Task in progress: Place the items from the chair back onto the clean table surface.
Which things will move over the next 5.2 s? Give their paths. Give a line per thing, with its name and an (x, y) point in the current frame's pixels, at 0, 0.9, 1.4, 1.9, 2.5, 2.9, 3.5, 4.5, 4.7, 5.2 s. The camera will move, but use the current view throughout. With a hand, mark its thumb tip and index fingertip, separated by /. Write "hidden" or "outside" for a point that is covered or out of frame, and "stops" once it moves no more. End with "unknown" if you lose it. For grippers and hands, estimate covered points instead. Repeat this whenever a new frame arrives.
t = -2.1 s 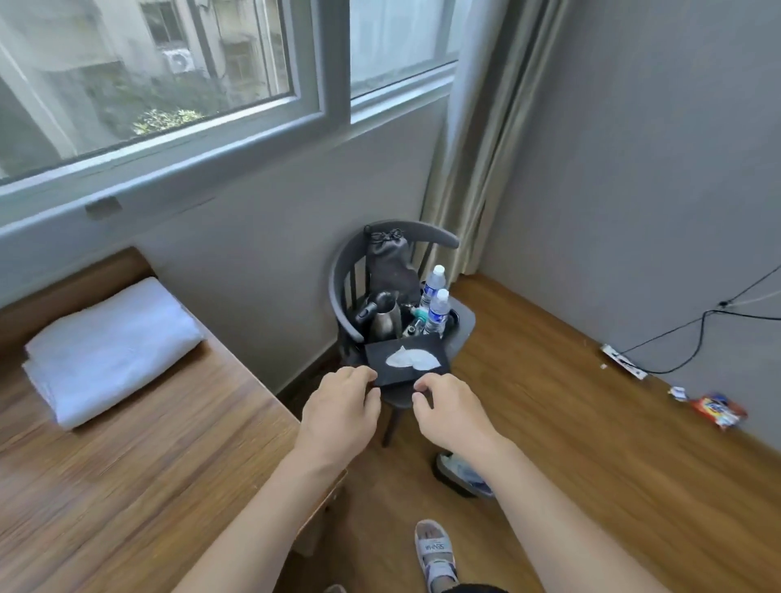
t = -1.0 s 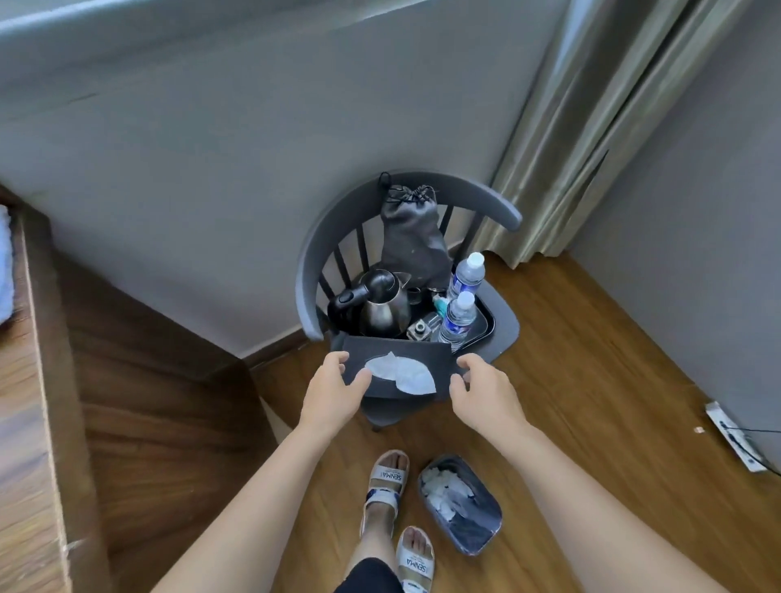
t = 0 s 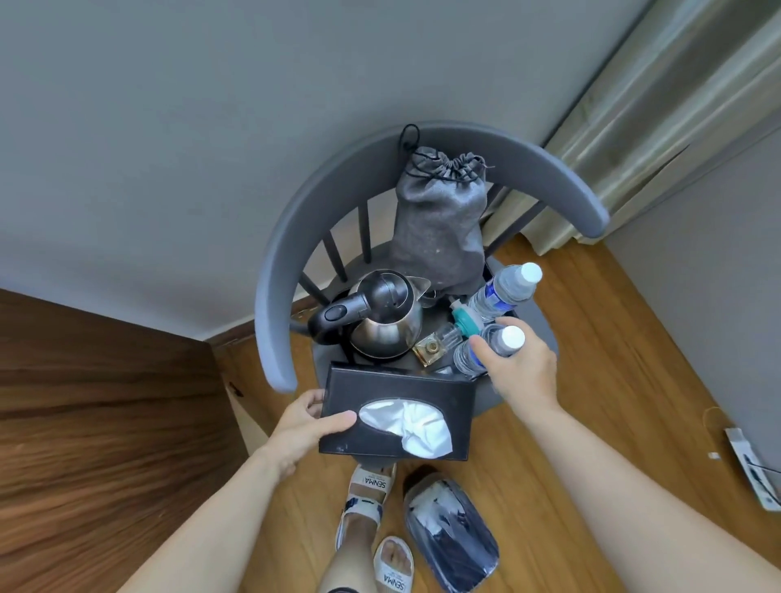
black tissue box: (398, 413) outside hidden hidden hidden outside outside outside stops
water bottle with blue label: (486, 350) (724, 584) hidden hidden hidden hidden hidden hidden hidden hidden
left hand: (357, 423)/(338, 403) outside unknown
right hand: (473, 339)/(495, 324) outside unknown

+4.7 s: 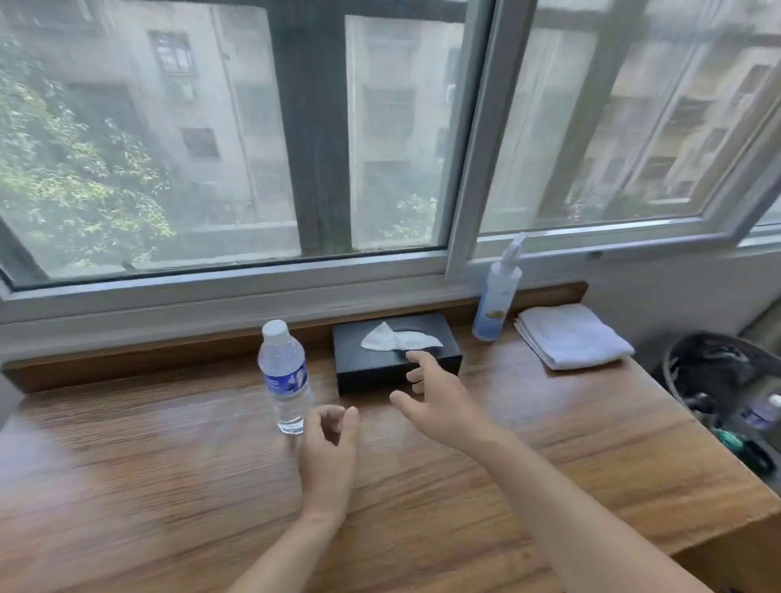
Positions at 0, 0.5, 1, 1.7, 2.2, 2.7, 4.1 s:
water bottle with blue label: (757, 418) (757, 418) (757, 418) (757, 418) (757, 418) (768, 427) outside
gray drawstring bag: (714, 377) (714, 377) (714, 377) (714, 377) (714, 377) (726, 387) outside
left hand: (353, 413)/(345, 416) (638, 453)/(621, 439) outside outside (765, 359)/(755, 344) (743, 370)/(730, 347) outside
right hand: (392, 393)/(407, 353) (658, 457)/(659, 432) outside outside outside outside outside

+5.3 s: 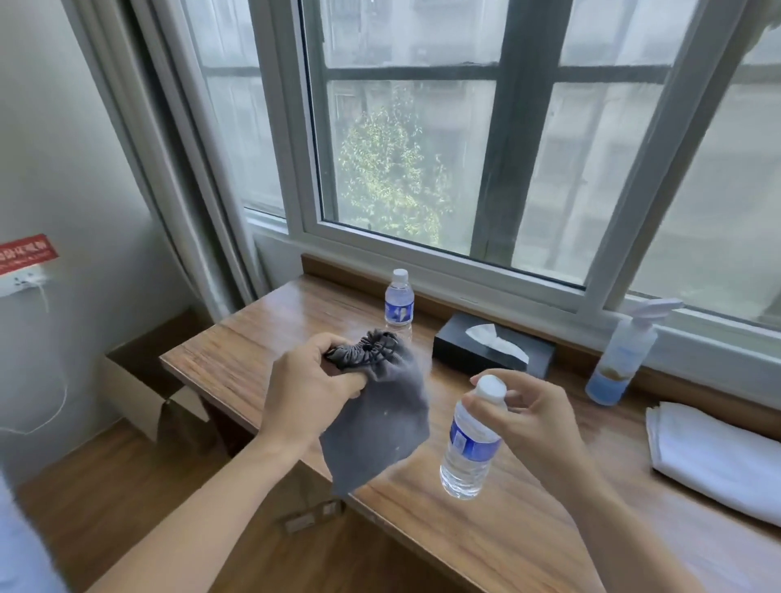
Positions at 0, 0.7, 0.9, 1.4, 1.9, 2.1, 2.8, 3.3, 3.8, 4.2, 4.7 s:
water bottle with blue label: (472, 440) (443, 355) (439, 346) (440, 337) (445, 343) (446, 342) (437, 352) (437, 352) hidden hidden hidden
gray drawstring bag: (376, 413) (370, 397) (372, 407) (389, 426) (426, 450) (430, 448) (398, 402) (398, 402) hidden hidden hidden
left hand: (362, 382)/(361, 360) (334, 313)/(324, 318) (330, 324)/(319, 333) (342, 339)/(335, 336) (358, 357)/(348, 368) (359, 355)/(347, 358) (410, 402)/(425, 383) outside outside outside outside
right hand: (467, 400)/(473, 384) (428, 318)/(433, 309) (425, 309)/(429, 301) (426, 294)/(433, 291) (425, 312)/(438, 306) (423, 315)/(440, 304) (442, 423)/(479, 413) outside outside outside outside

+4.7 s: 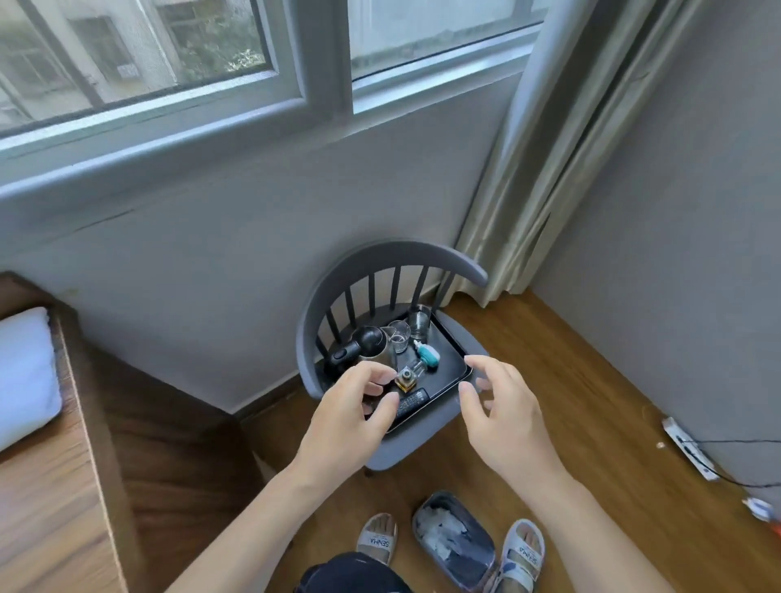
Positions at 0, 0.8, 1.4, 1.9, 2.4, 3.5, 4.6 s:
black tray: (412, 370) (412, 370) (407, 372) (408, 370) (411, 369) (486, 372) hidden
square glass perfume bottle: (406, 379) (406, 379) (406, 379) (405, 378) (406, 378) (466, 394) hidden
teal and white plug-in mosquito repellent: (427, 356) (427, 356) (427, 356) (426, 355) (428, 353) (503, 328) hidden
left hand: (394, 396)/(396, 378) (389, 393)/(356, 390) (383, 391)/(349, 390) (390, 385)/(342, 364) (394, 380)/(341, 369) (443, 404)/(313, 399) unknown
right hand: (465, 386)/(464, 357) (461, 338)/(454, 323) (434, 334)/(442, 319) (434, 338)/(439, 321) (436, 330)/(440, 320) (504, 277)/(505, 268) unknown

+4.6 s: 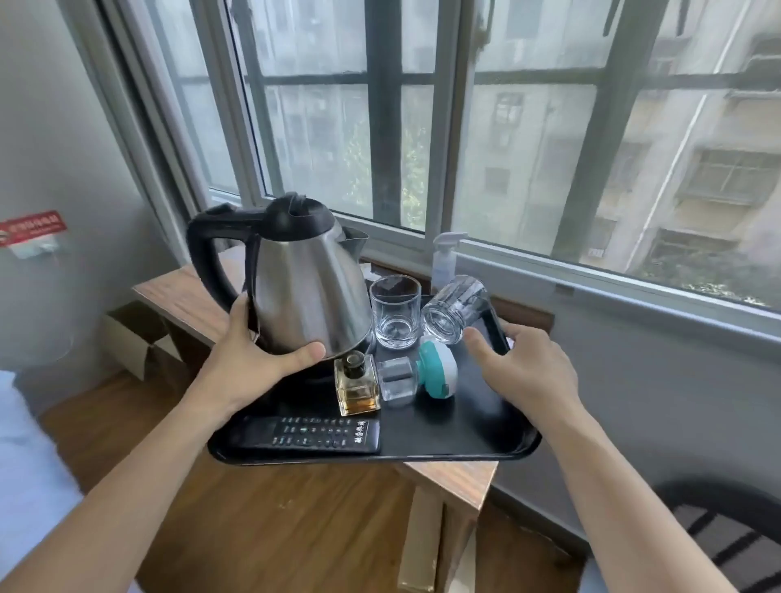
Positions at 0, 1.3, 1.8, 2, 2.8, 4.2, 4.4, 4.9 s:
black tray: (384, 397) (189, 263) (154, 239) (165, 235) (215, 241) (222, 247) stops
steel electric kettle: (307, 284) (135, 218) (129, 199) (147, 199) (218, 217) (238, 230) stops
square glass perfume bottle: (356, 384) (175, 264) (144, 239) (157, 235) (211, 242) (233, 255) stops
teal and white plug-in mosquito repellent: (433, 370) (208, 240) (168, 223) (181, 222) (226, 237) (249, 256) stops
left hand: (330, 352)/(268, 290) (146, 242)/(106, 221) (120, 216)/(105, 198) (140, 217)/(127, 197) (206, 233)/(209, 213) (223, 238)/(237, 225) (221, 244)/(235, 224) (223, 239)/(231, 222)
right hand: (470, 326)/(485, 342) (233, 225)/(256, 218) (195, 216)/(224, 209) (206, 213)/(233, 208) (242, 232)/(266, 232) (217, 203)/(237, 202) stops

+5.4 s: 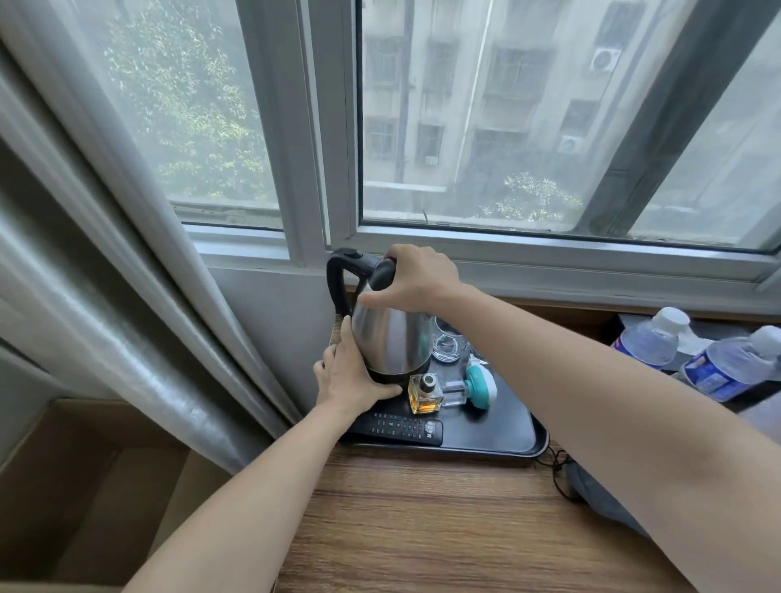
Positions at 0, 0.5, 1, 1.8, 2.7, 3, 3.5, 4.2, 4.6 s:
square glass perfume bottle: (426, 393) (426, 393) (426, 393) (424, 394) (373, 393) (375, 393) (381, 391) (373, 394) (373, 394)
teal and white plug-in mosquito repellent: (477, 386) (477, 386) (477, 386) (477, 386) (477, 386) (477, 386) (476, 377) (416, 386) (411, 383)
left hand: (405, 391)/(345, 316) (402, 387)/(348, 328) (371, 378)/(349, 347) (369, 429)/(372, 403) (348, 409)/(337, 380) (387, 401)/(371, 367) (401, 406)/(369, 382) (385, 421)/(338, 373) (382, 425)/(335, 383)
right hand: (363, 297)/(389, 276) (361, 301)/(389, 274) (442, 291)/(452, 270) (422, 403)/(431, 375) (374, 406)/(388, 386) (396, 400)/(400, 395) (465, 368)/(492, 384) (416, 404)/(420, 363) (403, 406)/(415, 362)

